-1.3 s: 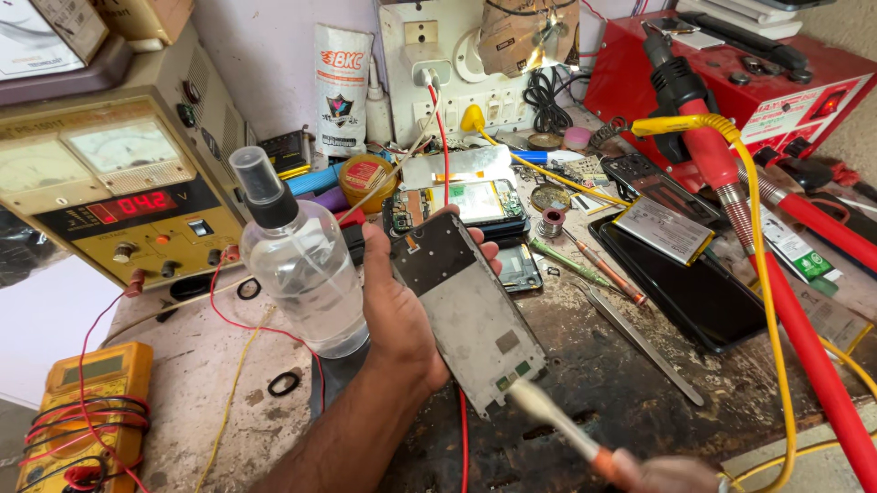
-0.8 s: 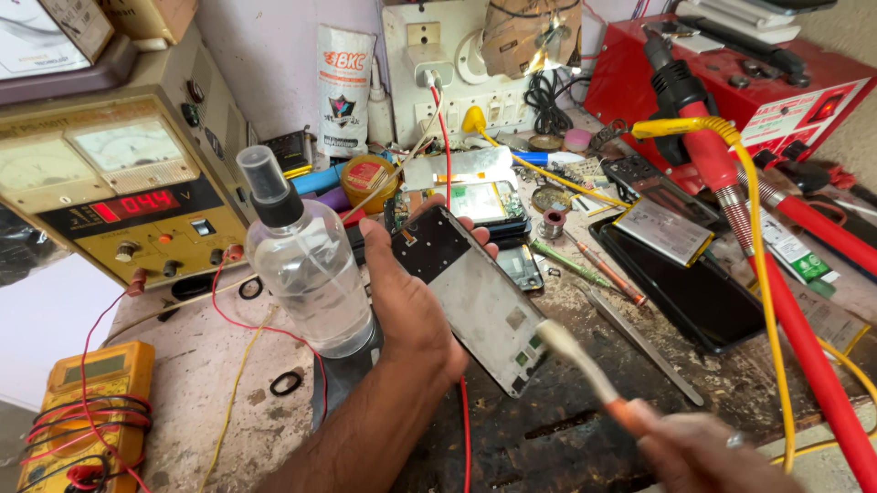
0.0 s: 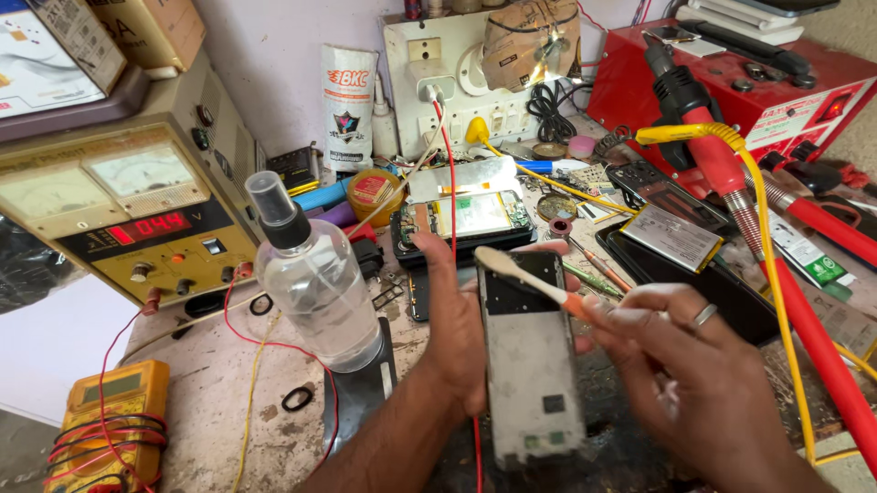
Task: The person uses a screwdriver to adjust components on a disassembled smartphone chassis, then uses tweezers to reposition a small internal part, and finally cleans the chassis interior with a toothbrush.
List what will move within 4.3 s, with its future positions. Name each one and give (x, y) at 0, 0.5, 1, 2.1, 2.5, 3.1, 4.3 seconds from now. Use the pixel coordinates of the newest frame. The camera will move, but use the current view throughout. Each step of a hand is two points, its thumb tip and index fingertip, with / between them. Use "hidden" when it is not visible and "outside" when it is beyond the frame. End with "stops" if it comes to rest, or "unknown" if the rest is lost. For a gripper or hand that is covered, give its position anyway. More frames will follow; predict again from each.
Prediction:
grey and black smartphone chassis: (529, 356) (534, 350) (527, 341) (489, 317) (501, 358) (489, 341) (467, 321)
white and orange toothbrush: (573, 304) (579, 335) (584, 336) (626, 426) (606, 328) (579, 447) (633, 394)
left hand: (410, 236)/(563, 246) (427, 249)/(562, 243) (424, 250)/(547, 229) (387, 223)/(493, 211) (446, 223)/(546, 255) (396, 217)/(523, 241) (361, 216)/(477, 218)
right hand: (612, 356)/(601, 325) (627, 353)/(627, 329) (609, 350)/(612, 318) (598, 407)/(590, 381) (626, 374)/(602, 346) (634, 450)/(598, 432) (665, 423)/(642, 389)

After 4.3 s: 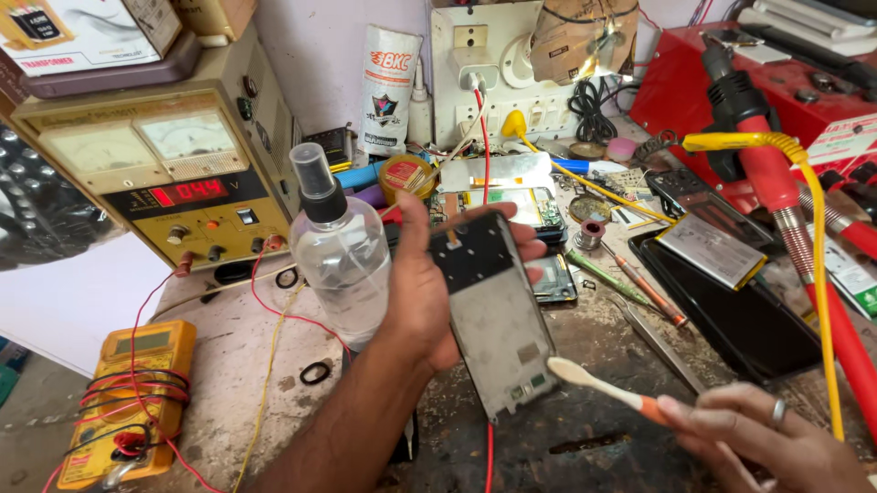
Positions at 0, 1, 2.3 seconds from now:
grey and black smartphone chassis: (492, 314) (500, 306) (586, 395)
white and orange toothbrush: (650, 407) (621, 466) (669, 322)
left hand: (398, 197)/(512, 211) (389, 217)/(493, 213) (558, 324)/(544, 320)
right hand: (681, 439)/(661, 403) (657, 451)/(649, 419) (641, 388)/(640, 372)

